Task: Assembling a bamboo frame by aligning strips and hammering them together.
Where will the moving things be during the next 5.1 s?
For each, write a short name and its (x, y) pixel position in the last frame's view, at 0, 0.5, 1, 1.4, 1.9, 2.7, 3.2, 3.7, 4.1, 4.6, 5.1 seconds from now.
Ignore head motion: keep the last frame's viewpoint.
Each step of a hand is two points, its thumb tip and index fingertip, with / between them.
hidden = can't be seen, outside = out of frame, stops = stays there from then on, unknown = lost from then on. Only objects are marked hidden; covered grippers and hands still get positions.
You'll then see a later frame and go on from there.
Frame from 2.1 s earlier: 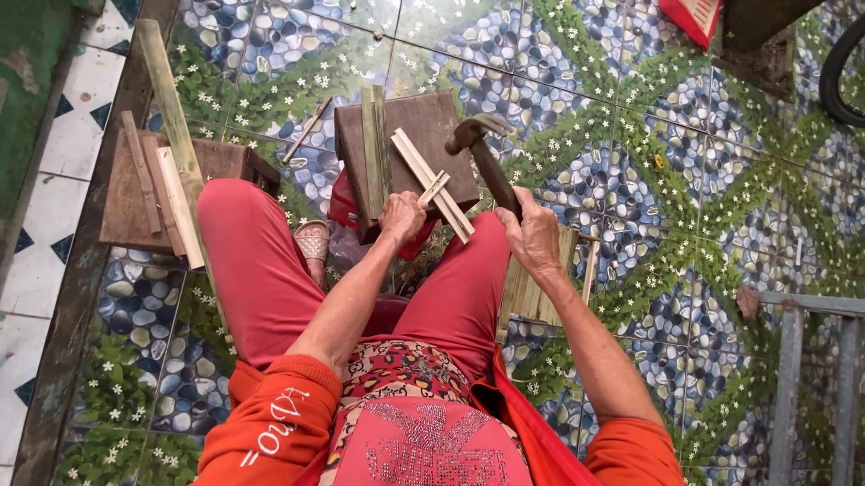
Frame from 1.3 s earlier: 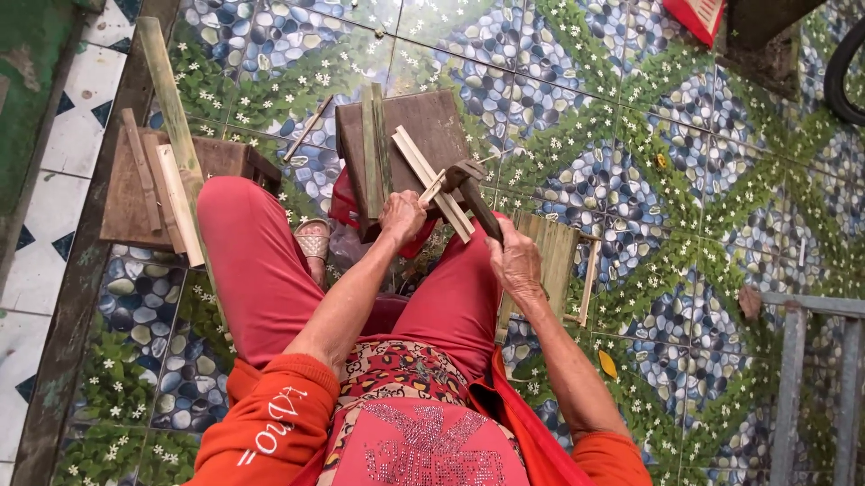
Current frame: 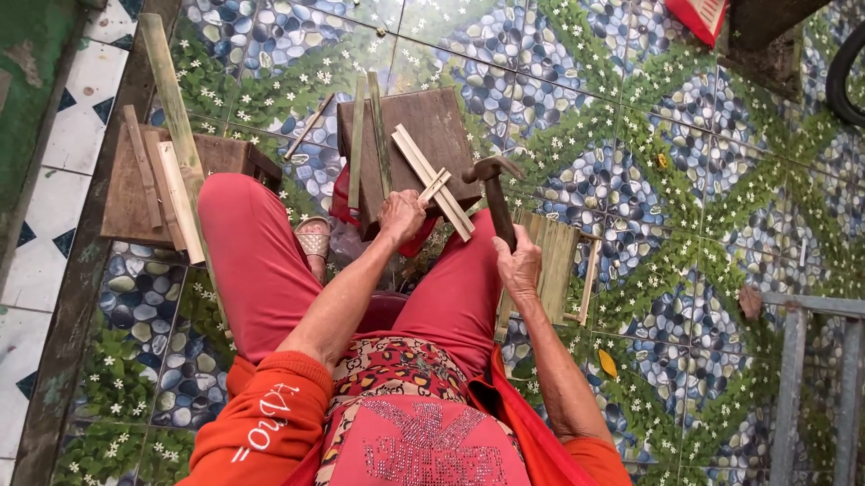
claw hammer: (496, 200) (504, 198) (459, 175) (461, 181) stops
cross-shaped bamboo frame: (432, 184) (424, 165) (387, 174) (381, 172) (392, 172) (380, 191) (378, 196) (364, 188) (365, 192) (379, 194) (380, 184)
left hand: (425, 204)/(421, 211) (413, 193)/(411, 205) (349, 188)/(347, 164) (356, 199)/(356, 174) (365, 204)/(364, 183) (379, 217)/(374, 211) (381, 221)/(374, 218) (354, 205)/(348, 201) (360, 207)/(353, 205) (380, 218)/(374, 213) (380, 205)/(369, 203)
right hand: (494, 238)/(502, 229) (481, 233)/(494, 226) (458, 213)/(467, 192) (480, 191)/(477, 183) (413, 225)/(398, 227) (408, 236)/(392, 239) (410, 238)/(396, 240) (446, 240)/(419, 239) (440, 249)/(415, 245) (425, 260)/(416, 252) (432, 248)/(417, 242)

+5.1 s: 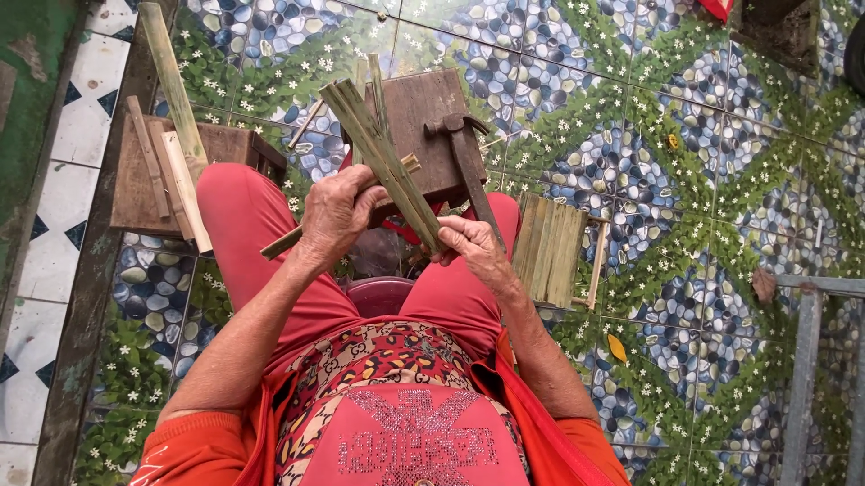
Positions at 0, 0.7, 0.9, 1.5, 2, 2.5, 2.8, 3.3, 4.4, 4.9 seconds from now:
claw hammer: (469, 170) (469, 170) (468, 168) (502, 134) (498, 146) (496, 151) (506, 130) (509, 123) (510, 148) (471, 169)
cross-shaped bamboo frame: (387, 167) (384, 161) (386, 156) (428, 135) (438, 147) (427, 146) (432, 143) (434, 143) (392, 133) (366, 138)
left hand: (387, 189)/(377, 187) (382, 184)/(372, 178) (378, 186)/(375, 173) (415, 150)/(408, 150) (424, 156)/(416, 157) (417, 152)/(409, 155) (420, 154)/(412, 158) (419, 156)/(411, 160) (389, 154)/(378, 170) (362, 157)/(356, 181)
right hand: (441, 231)/(425, 226) (465, 211)/(451, 212) (474, 218)/(490, 198) (490, 201)/(501, 201) (517, 231)/(532, 202) (531, 237)/(541, 206) (531, 223)/(546, 188) (538, 218)/(552, 183) (499, 215)/(515, 191) (470, 217)/(483, 200)

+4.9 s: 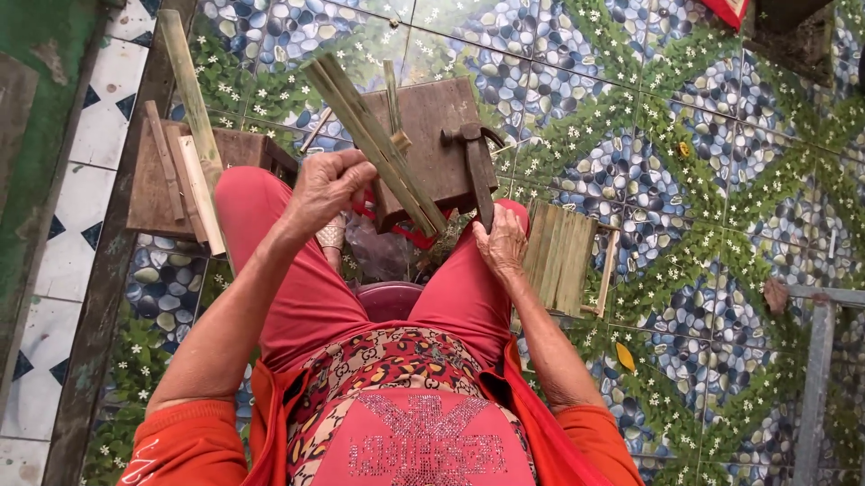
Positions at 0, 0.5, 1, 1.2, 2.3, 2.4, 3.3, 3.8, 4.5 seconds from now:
cross-shaped bamboo frame: (378, 147) (382, 154) (380, 155) (381, 158) (372, 154) (372, 156) (375, 169) (371, 177) (372, 182)
left hand: (374, 165)/(367, 189) (379, 173)/(374, 193) (375, 171)/(374, 191) (378, 176)/(375, 194) (375, 176)/(373, 196) (377, 178)/(374, 197) (373, 163)/(377, 166) (356, 156)/(357, 162) (324, 133)/(349, 135)
right hand: (477, 224)/(491, 208) (455, 192)/(432, 192) (416, 204)/(405, 212) (418, 206)/(407, 215) (392, 206)/(411, 157) (391, 209)/(404, 152) (401, 216)/(406, 158) (402, 221)/(410, 195) (405, 223)/(410, 195)

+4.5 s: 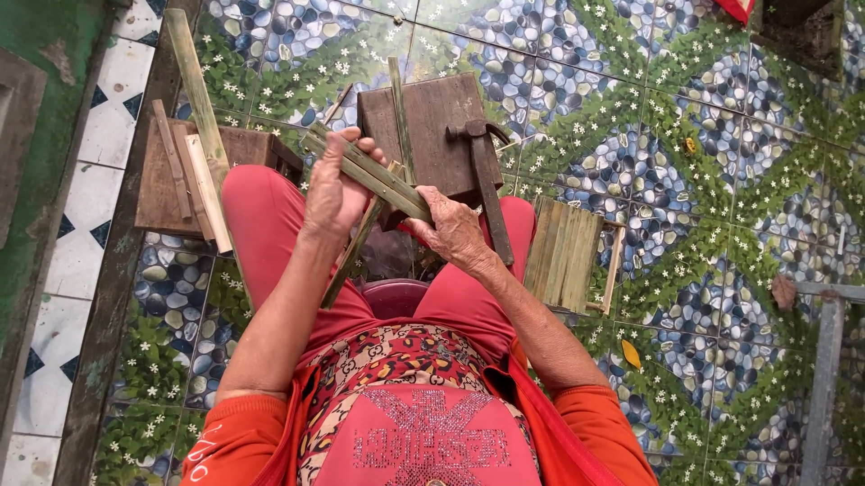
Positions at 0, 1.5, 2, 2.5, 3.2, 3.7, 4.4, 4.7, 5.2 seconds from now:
claw hammer: (487, 180) (487, 180) (487, 180) (489, 178) (511, 170) (533, 168) (532, 157) (528, 138) (510, 132)
cross-shaped bamboo frame: (378, 181) (410, 208) (420, 198) (417, 202) (453, 197) (432, 188) (440, 169) (440, 164) (442, 156)
left hand: (330, 132)/(355, 134) (401, 201)/(408, 185) (403, 192)/(403, 173) (406, 197)/(406, 193) (452, 191)/(436, 188) (426, 177)/(420, 180) (427, 159)/(424, 164) (427, 155)/(427, 158) (429, 153)/(450, 143)
right hand: (410, 222)/(416, 194) (427, 189)/(432, 170) (466, 208)/(478, 183) (477, 190)/(479, 194) (506, 201)/(515, 203) (477, 202)/(493, 193) (469, 198)/(491, 185) (453, 180)/(481, 167) (451, 175)/(472, 165)

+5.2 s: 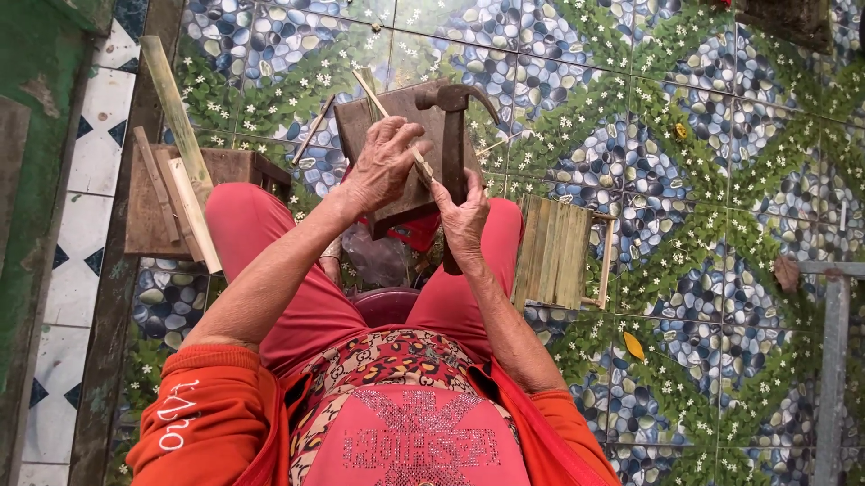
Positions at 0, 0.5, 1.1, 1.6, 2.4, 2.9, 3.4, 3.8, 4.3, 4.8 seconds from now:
claw hammer: (453, 149) (455, 153) (478, 177) (477, 170) (452, 160) (444, 157) (441, 153) (444, 156) (478, 177) (463, 204)
cross-shaped bamboo frame: (420, 163) (415, 161) (422, 162) (423, 163) (420, 161) (425, 160) (418, 156) (425, 131) (423, 166) (420, 176)
left hand: (408, 161)/(427, 150) (441, 183)/(419, 146) (440, 180)/(422, 149) (444, 181)/(427, 153) (440, 179)/(425, 152) (444, 181)/(432, 155) (436, 158)/(427, 140) (432, 149)/(444, 156) (407, 147)/(415, 162) (397, 150)/(407, 164)
right hand: (431, 182)/(451, 170) (433, 187)/(449, 176) (484, 230)/(491, 196) (490, 220)/(496, 186) (432, 192)/(450, 173) (433, 193)/(441, 177) (433, 191)/(439, 172) (431, 188)/(438, 172) (477, 221)/(488, 194) (475, 234)/(482, 203)

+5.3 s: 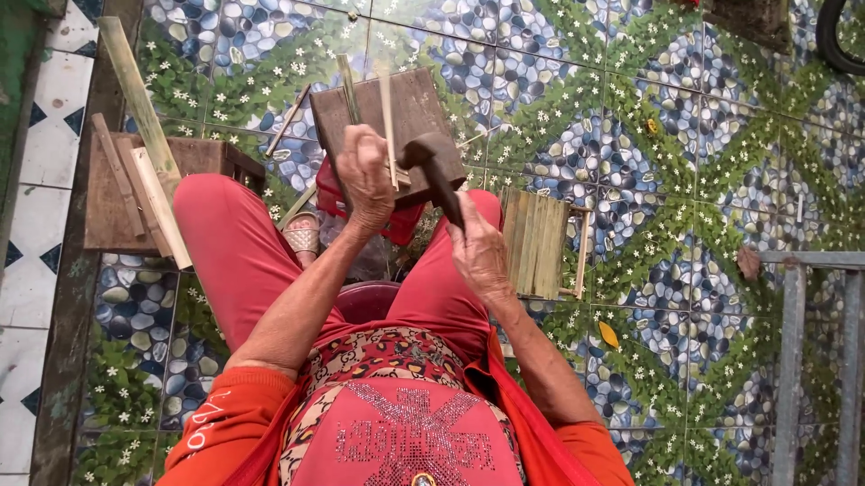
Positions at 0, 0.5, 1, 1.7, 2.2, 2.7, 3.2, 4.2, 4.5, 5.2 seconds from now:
claw hammer: (439, 181) (433, 179) (422, 171) (424, 180) (396, 180) stops
cross-shaped bamboo frame: (393, 165) (393, 166) (389, 166) (344, 151) (354, 147) (363, 179) (362, 191) (362, 193) (364, 189) (370, 168)
left hand: (372, 140)/(380, 151) (361, 139)/(368, 147) (356, 134)/(371, 152) (226, 85)/(255, 104) (242, 81)/(262, 96) (270, 70)/(299, 86) (256, 63)/(301, 115) (297, 76)/(323, 119) (307, 80)/(328, 115) (251, 84)/(306, 93)
right hand: (451, 225)/(457, 193) (449, 223)/(460, 191) (451, 214)/(459, 187) (441, 208)/(451, 193) (472, 170)/(472, 159) (394, 242)/(406, 216) (391, 248)/(409, 231) (369, 238)/(384, 242) (372, 233)/(381, 236) (395, 209)/(401, 200)

